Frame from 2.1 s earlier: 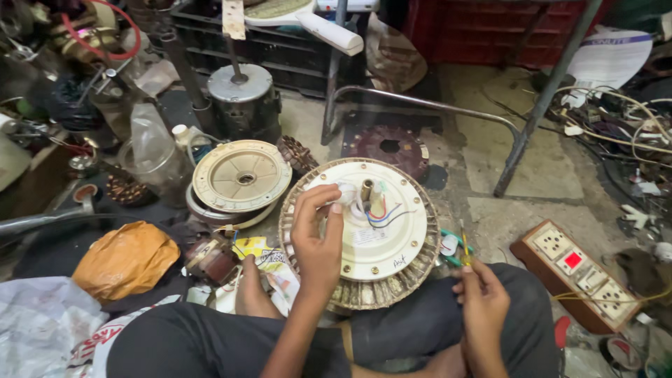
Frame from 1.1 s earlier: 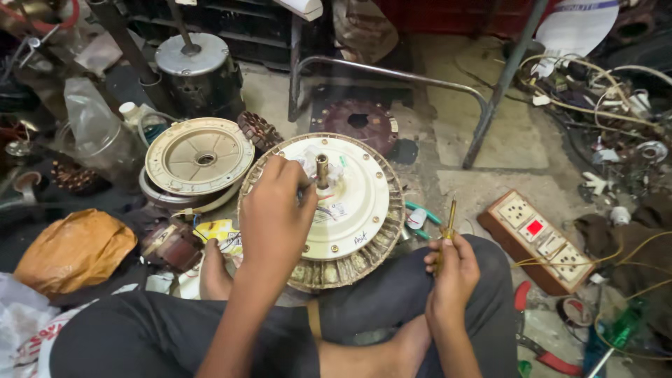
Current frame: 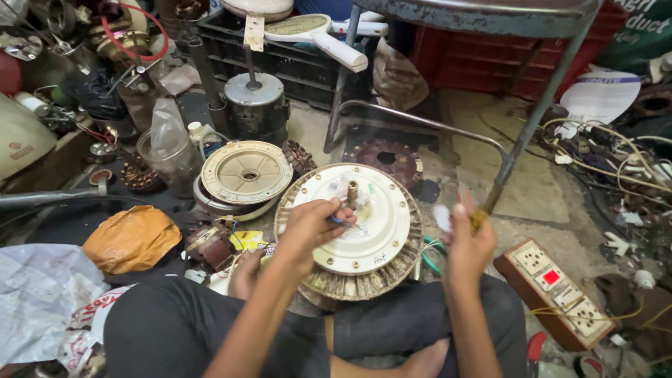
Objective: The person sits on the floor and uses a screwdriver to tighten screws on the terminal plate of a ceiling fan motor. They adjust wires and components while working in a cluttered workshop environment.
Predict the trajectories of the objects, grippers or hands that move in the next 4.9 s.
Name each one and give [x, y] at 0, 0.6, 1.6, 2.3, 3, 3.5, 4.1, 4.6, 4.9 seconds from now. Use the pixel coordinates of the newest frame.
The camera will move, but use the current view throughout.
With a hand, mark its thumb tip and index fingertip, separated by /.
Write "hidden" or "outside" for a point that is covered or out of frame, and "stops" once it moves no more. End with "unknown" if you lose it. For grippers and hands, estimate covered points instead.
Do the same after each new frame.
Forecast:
small yellow tester screwdriver: [478, 218] [458, 206] [461, 285] [492, 207] [513, 215] [478, 229] [396, 239] [383, 242] [383, 243]
white cylindrical capacitor: [442, 217] [405, 192] [426, 321] [471, 234] [461, 233] stops
left hand: [335, 202]/[341, 215] [326, 238]/[336, 258] [408, 282]/[404, 276] [402, 310]/[394, 302] [412, 303]/[405, 299] [358, 173]/[345, 167] [363, 207]/[358, 173] stops
right hand: [461, 209]/[459, 212] [445, 192]/[440, 198] [436, 277]/[422, 273] [465, 206]/[462, 204] [499, 203]/[502, 200] [464, 215]/[462, 211] [402, 248]/[394, 229] [387, 248]/[379, 227] [393, 247]/[382, 226]

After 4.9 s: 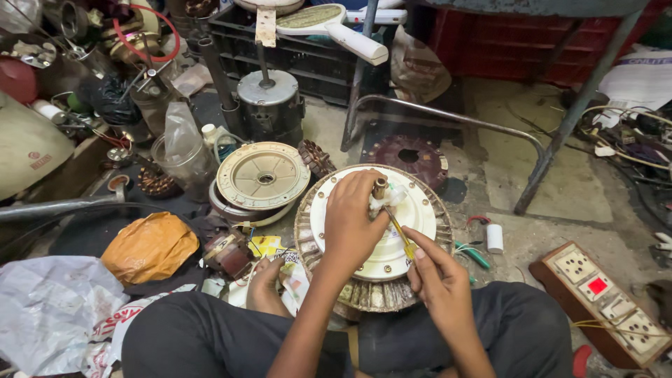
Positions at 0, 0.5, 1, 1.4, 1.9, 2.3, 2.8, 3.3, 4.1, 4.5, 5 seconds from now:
small yellow tester screwdriver: [408, 249] [408, 250] [410, 256] [413, 255] [412, 255] [414, 247] [412, 238] [429, 243] [433, 209] [445, 219] [441, 224]
left hand: [389, 210]/[380, 179] [390, 211]/[379, 180] [389, 209]/[380, 178] [386, 209]/[379, 179] [385, 210]/[380, 180] [383, 212]/[384, 181] [384, 212]/[383, 183] [390, 220]/[381, 182] [384, 220]/[379, 188] [379, 227]/[391, 178] [376, 229]/[391, 179]
right hand: [419, 254]/[407, 231] [420, 251]/[406, 230] [419, 253]/[404, 233] [421, 253]/[404, 232] [421, 251]/[402, 232] [425, 243]/[411, 234] [414, 242]/[409, 232] [436, 234]/[425, 220] [441, 218]/[432, 178] [520, 199]/[507, 192] [451, 231]/[443, 221]

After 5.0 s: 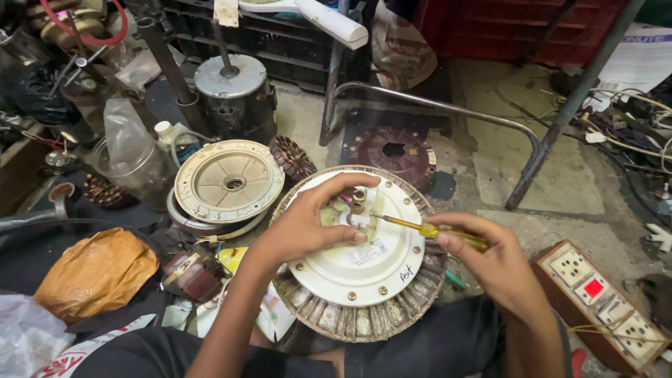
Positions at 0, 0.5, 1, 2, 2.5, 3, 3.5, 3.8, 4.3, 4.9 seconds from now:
right hand: [442, 238]/[433, 227] [467, 208]/[456, 215] [451, 228]/[447, 218] [464, 224]/[456, 216] [455, 233]/[454, 218] [449, 239]/[456, 217] [461, 223]/[471, 196] [447, 228]/[443, 227] [464, 230]/[458, 224] [464, 225]/[461, 207]

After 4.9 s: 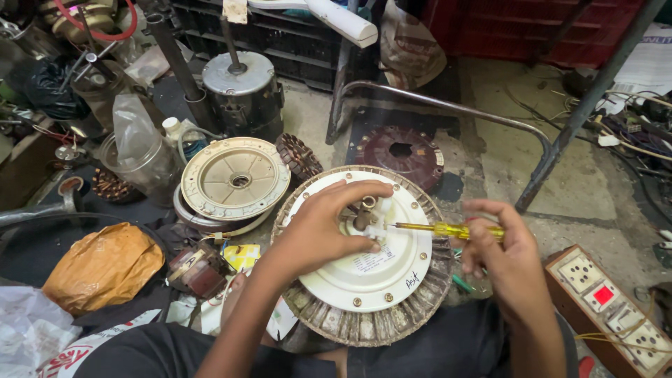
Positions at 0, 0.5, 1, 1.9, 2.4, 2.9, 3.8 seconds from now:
small yellow tester screwdriver: [448, 229] [479, 228] [618, 220] [561, 277] [565, 276] [527, 249] outside
white plastic terminal clamp: [380, 222] [396, 216] [417, 232] hidden hidden [488, 211] [488, 211]
left hand: [374, 252]/[389, 192] [403, 256]/[410, 212] [419, 289]/[409, 244] [477, 212]/[461, 194] [518, 202]/[494, 196] [403, 329]/[400, 335] outside/[372, 371]
right hand: [471, 228]/[469, 209] [502, 230]/[507, 213] [605, 224]/[624, 214] [564, 265]/[554, 260] [565, 260]/[557, 262] [537, 224]/[521, 219] outside

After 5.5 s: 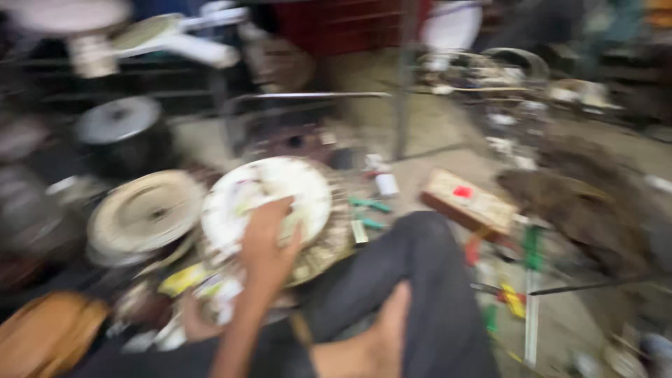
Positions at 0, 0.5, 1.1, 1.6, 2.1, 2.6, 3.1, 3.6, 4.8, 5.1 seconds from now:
long teal-handled screwdriver: hidden [416, 75] [395, 82] [404, 77] [398, 76] [353, 83] [353, 77] [349, 74] [364, 66] outside
white ceiling fan motor: [271, 215] [271, 215] [276, 217] [279, 219] [282, 220] [281, 218] [283, 218] [278, 217] [283, 220] [284, 222]
left hand: [296, 226]/[288, 203] [332, 221]/[326, 190] [335, 215]/[330, 188] [334, 217]/[330, 194] [334, 218]/[328, 195] [201, 185]/[180, 171] [228, 197]/[231, 188] [221, 204]/[222, 191] [228, 199]/[229, 189] [228, 198]/[231, 189]

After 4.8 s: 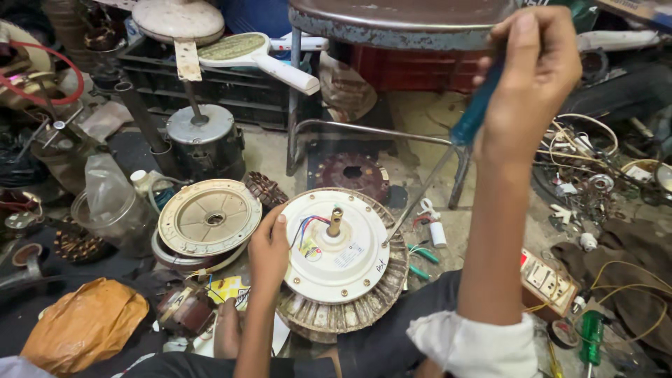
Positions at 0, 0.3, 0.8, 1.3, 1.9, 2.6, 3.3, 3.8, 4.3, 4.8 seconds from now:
long teal-handled screwdriver: [465, 128] [479, 52] [428, 137] [457, 127] [450, 146] [451, 137] [447, 136] [455, 132] [460, 132] [466, 139]
right hand: [528, 23]/[507, 33] [472, 18]/[475, 33] [455, 28]/[456, 49] [518, 32]/[493, 31] [525, 35]/[479, 54] [542, 39]/[486, 58] [548, 49]/[498, 68] [546, 42]/[518, 43] [564, 51]/[524, 48] [550, 81]/[533, 48]

